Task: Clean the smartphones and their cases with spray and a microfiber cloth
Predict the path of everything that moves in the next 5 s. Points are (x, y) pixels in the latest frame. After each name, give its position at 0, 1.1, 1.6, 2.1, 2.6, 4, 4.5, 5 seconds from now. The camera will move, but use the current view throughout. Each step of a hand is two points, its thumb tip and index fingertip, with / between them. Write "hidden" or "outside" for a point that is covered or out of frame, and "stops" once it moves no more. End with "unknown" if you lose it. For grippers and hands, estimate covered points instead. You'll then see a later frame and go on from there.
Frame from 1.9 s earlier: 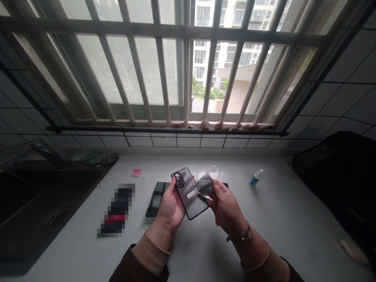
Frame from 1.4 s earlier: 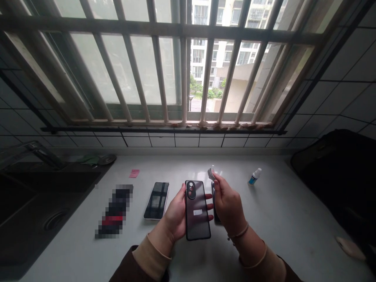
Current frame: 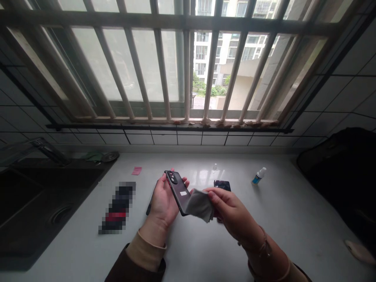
black-rimmed translucent phone case: (177, 192) (175, 192) (174, 190) (174, 192) (187, 202) (186, 198) stops
gray microfiber cloth: (199, 204) (179, 209) (205, 194) (194, 202) (209, 189) (224, 182) (224, 180) (226, 176)
dark smartphone with gray stickered back: (222, 190) (222, 190) (222, 190) (222, 190) (222, 190) (231, 207) (226, 203) (209, 194)
left hand: (168, 174)/(176, 170) (162, 177)/(175, 175) (152, 175)/(170, 170) (159, 185)/(159, 169) (189, 177)/(182, 171) (223, 197)/(218, 193) (223, 197)/(219, 189) (205, 182)/(207, 179)
right hand: (209, 193)/(198, 195) (190, 231)/(174, 220) (213, 192)/(205, 187) (195, 196)/(191, 196) (215, 181)/(209, 183) (231, 175)/(226, 179) (229, 176)/(224, 178) (234, 175)/(232, 174)

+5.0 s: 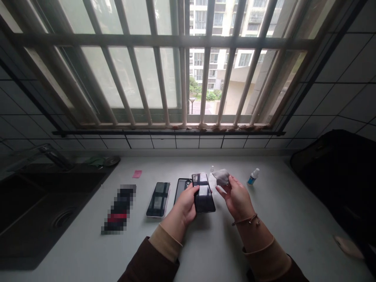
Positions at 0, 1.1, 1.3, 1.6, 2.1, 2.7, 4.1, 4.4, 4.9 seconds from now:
gray microfiber cloth: (222, 177) (200, 180) (199, 180) (192, 192) (190, 202) (202, 180) (217, 173) (199, 184) (188, 206)
dark smartphone with gray stickered back: (203, 193) (201, 203) (202, 204) (193, 193) (192, 190) (203, 202) (198, 197) (197, 197) (184, 189)
left hand: (201, 183)/(204, 181) (198, 187)/(211, 186) (198, 186)/(209, 183) (189, 182)/(203, 182) (185, 180)/(199, 181) (197, 185)/(209, 184) (193, 183)/(207, 185) (192, 183)/(204, 182) (177, 179)/(190, 178)
right hand: (228, 176)/(227, 175) (205, 186)/(198, 181) (203, 188)/(196, 182) (198, 200)/(189, 194) (200, 207)/(193, 208) (206, 186)/(199, 180) (219, 181)/(214, 173) (205, 192)/(197, 187) (195, 211)/(186, 211)

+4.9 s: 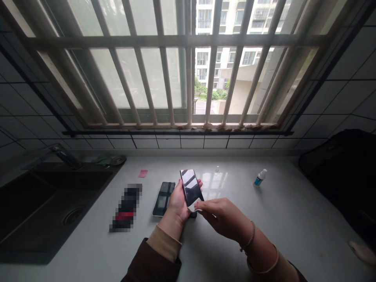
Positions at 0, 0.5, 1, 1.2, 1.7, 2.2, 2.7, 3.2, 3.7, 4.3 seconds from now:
gray microfiber cloth: (194, 206) (220, 184) (200, 185) (194, 192) (218, 186) (202, 190) (190, 210) (221, 187) (199, 170) (201, 169)
dark smartphone with gray stickered back: (192, 190) (196, 189) (201, 200) (192, 192) (196, 194) (197, 197) (187, 188) stops
left hand: (183, 178)/(195, 178) (197, 181)/(201, 183) (199, 184)/(208, 187) (187, 179)/(200, 182) (190, 178)/(204, 180) (192, 180)/(206, 183) (182, 176)/(194, 178) (180, 176)/(193, 178) stops
right hand: (202, 212)/(193, 211) (225, 179)/(219, 178) (206, 196)/(198, 185) (201, 204)/(190, 197) (222, 183)/(214, 181) (206, 199)/(196, 191) (200, 221)/(187, 217) (222, 180)/(219, 182) (198, 164)/(200, 164) (215, 164)/(216, 165)

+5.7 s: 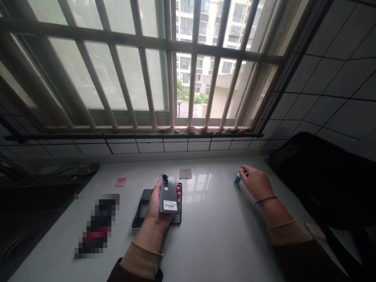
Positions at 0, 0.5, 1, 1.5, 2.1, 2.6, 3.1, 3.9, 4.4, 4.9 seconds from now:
black-rimmed translucent phone case: (178, 215) (178, 215) (178, 215) (178, 215) (178, 215) (178, 215) (178, 215) (181, 210) (183, 207) (188, 207)
dark smartphone with gray stickered back: (169, 193) (169, 195) (169, 195) (164, 194) (163, 194) (164, 194) (186, 199) (190, 202) (188, 203) (189, 205)
small blue and white spray bottle: (239, 178) (238, 178) (231, 173) (172, 167) stops
left hand: (164, 182)/(177, 183) (164, 182)/(178, 184) (164, 182)/(177, 184) (156, 182)/(170, 182) (156, 181)/(170, 183) (160, 180)/(169, 182) (178, 188)/(182, 185) unknown
right hand: (241, 171)/(241, 168) (241, 173)/(242, 167) (231, 169)/(233, 163) (174, 165)/(173, 159) (171, 168)/(171, 157) (177, 171)/(178, 166) (184, 197)/(184, 190) (189, 198)/(189, 197) (191, 201)/(191, 188) (194, 198)/(194, 187)

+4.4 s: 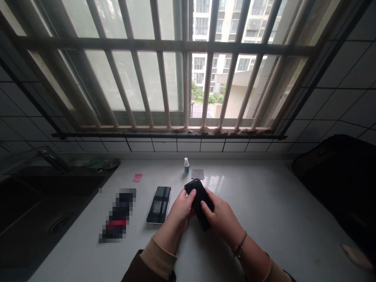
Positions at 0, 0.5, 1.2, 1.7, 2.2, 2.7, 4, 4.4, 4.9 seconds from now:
black-rimmed translucent phone case: (196, 207) (201, 208) (199, 196) (199, 204) (195, 193) (194, 187) hidden hidden hidden
dark smartphone with gray stickered back: (200, 204) (204, 204) (193, 196) (194, 203) (192, 193) (192, 187) (206, 204) (207, 198) (207, 198)
black smartphone in clear case: (159, 205) (159, 205) (159, 205) (159, 205) (159, 205) (159, 205) (164, 196) (167, 195) (193, 201)
left hand: (197, 190)/(196, 190) (199, 189)/(198, 190) (186, 184)/(187, 184) (186, 183)/(186, 189) (178, 180)/(177, 185) (180, 182)/(180, 180) (169, 199)/(162, 192) (174, 195)/(164, 187) (195, 190)/(190, 189)
right hand: (203, 202)/(203, 188) (207, 199)/(207, 188) (214, 191)/(214, 206) (210, 194)/(216, 209) (209, 193)/(208, 203) (207, 192)/(206, 200) (214, 201)/(217, 203) (213, 194)/(217, 196) (195, 207)/(195, 195)

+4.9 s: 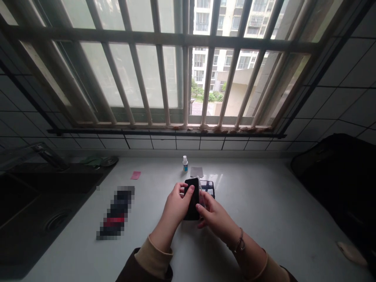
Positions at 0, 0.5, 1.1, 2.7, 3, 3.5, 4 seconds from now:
black smartphone in clear case: (192, 199) (190, 199) (187, 202) (199, 210) (204, 213) (187, 196) (180, 201)
left hand: (194, 188)/(188, 187) (180, 181)/(191, 185) (177, 179)/(182, 183) (198, 188)/(204, 188) (201, 192)/(206, 199) (183, 183)/(185, 189) (174, 188)/(175, 193)
right hand: (194, 205)/(194, 193) (196, 204)/(191, 194) (190, 215)/(188, 210) (212, 187)/(204, 190) (214, 186)/(209, 195) (209, 189)/(207, 185) (199, 220)/(195, 205)

